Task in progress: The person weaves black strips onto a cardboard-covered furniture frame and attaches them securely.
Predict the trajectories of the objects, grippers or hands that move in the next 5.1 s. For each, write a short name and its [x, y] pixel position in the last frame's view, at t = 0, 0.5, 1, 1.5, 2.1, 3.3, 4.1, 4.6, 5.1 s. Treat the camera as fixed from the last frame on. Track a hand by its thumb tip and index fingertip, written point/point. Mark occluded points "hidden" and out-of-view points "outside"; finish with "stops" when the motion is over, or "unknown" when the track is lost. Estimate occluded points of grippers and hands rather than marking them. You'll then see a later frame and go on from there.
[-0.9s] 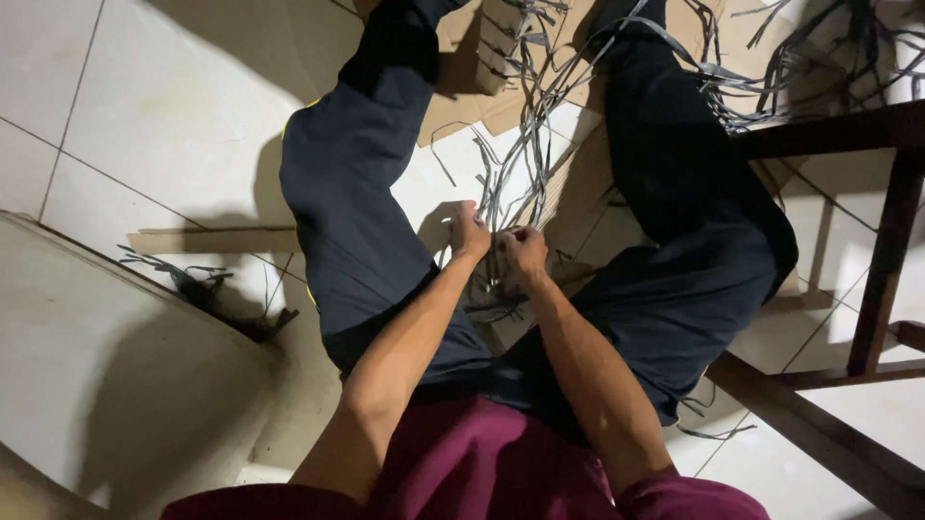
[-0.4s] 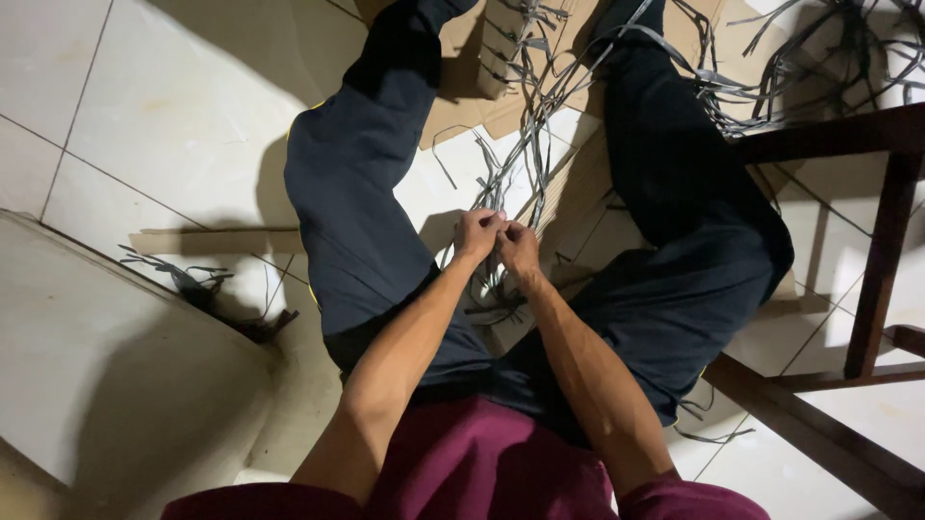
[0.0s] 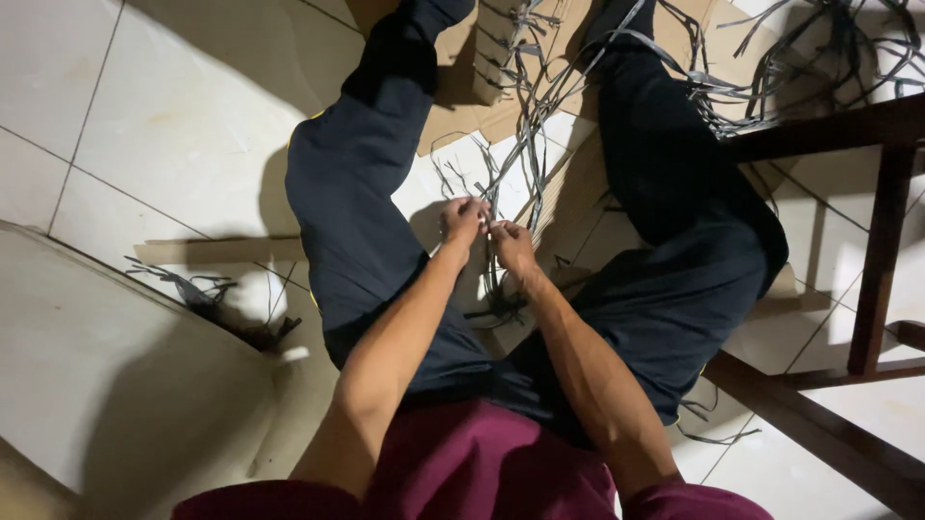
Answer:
bunch of black weaving strips: [496, 217] [519, 213] [491, 280] [495, 254] [488, 248] [486, 256] [484, 256] [485, 267] [481, 263]
left hand: [477, 200]/[478, 200] [467, 134]/[469, 127] [471, 150]/[466, 131] [465, 164]/[463, 146] [484, 179]/[476, 180] [477, 195]/[480, 190] [478, 184]/[479, 183] [477, 186]/[475, 190] [474, 192]/[473, 184]
right hand: [493, 221]/[488, 233] [544, 187]/[534, 184] [530, 175]/[510, 169] [508, 198]/[518, 188] [497, 201]/[492, 193] [486, 164]/[491, 172] [483, 194]/[491, 174] [474, 198]/[486, 184] [477, 190]/[483, 183]

